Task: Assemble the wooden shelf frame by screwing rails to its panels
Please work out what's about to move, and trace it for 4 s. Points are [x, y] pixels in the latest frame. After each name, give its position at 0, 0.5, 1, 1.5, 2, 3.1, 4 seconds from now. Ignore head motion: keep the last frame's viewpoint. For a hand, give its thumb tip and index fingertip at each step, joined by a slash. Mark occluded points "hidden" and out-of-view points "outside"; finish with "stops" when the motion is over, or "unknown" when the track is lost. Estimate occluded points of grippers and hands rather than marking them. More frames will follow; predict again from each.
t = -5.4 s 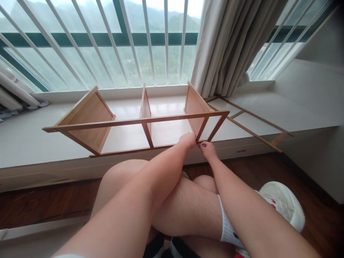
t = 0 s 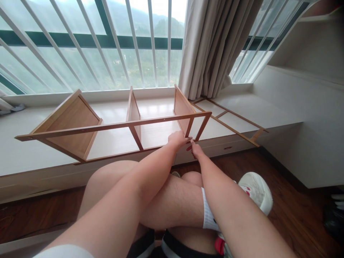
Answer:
left hand: [192, 138]/[183, 138] [188, 155]/[185, 157] [187, 156]/[184, 158] [186, 154]/[185, 156] [188, 153]/[190, 153] stops

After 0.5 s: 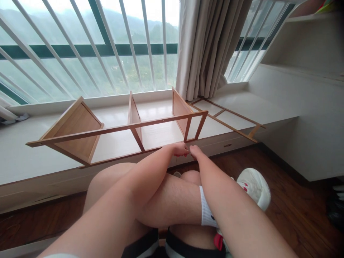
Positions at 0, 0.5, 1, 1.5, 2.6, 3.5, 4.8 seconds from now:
small metal hex key: hidden [186, 151] [189, 146] stops
left hand: [188, 154]/[185, 156] [187, 155]/[184, 157] [186, 153]/[186, 155] [188, 152]/[190, 152] [189, 151]/[191, 150] stops

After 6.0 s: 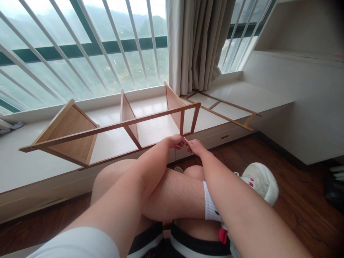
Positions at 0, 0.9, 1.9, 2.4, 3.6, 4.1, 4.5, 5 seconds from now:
right hand: [184, 141]/[186, 147] [183, 140]/[184, 147] [184, 144]/[186, 147] [184, 144]/[186, 145] [185, 142]/[188, 144] [186, 141]/[191, 142] [185, 143]/[191, 142] [185, 142]/[189, 144]

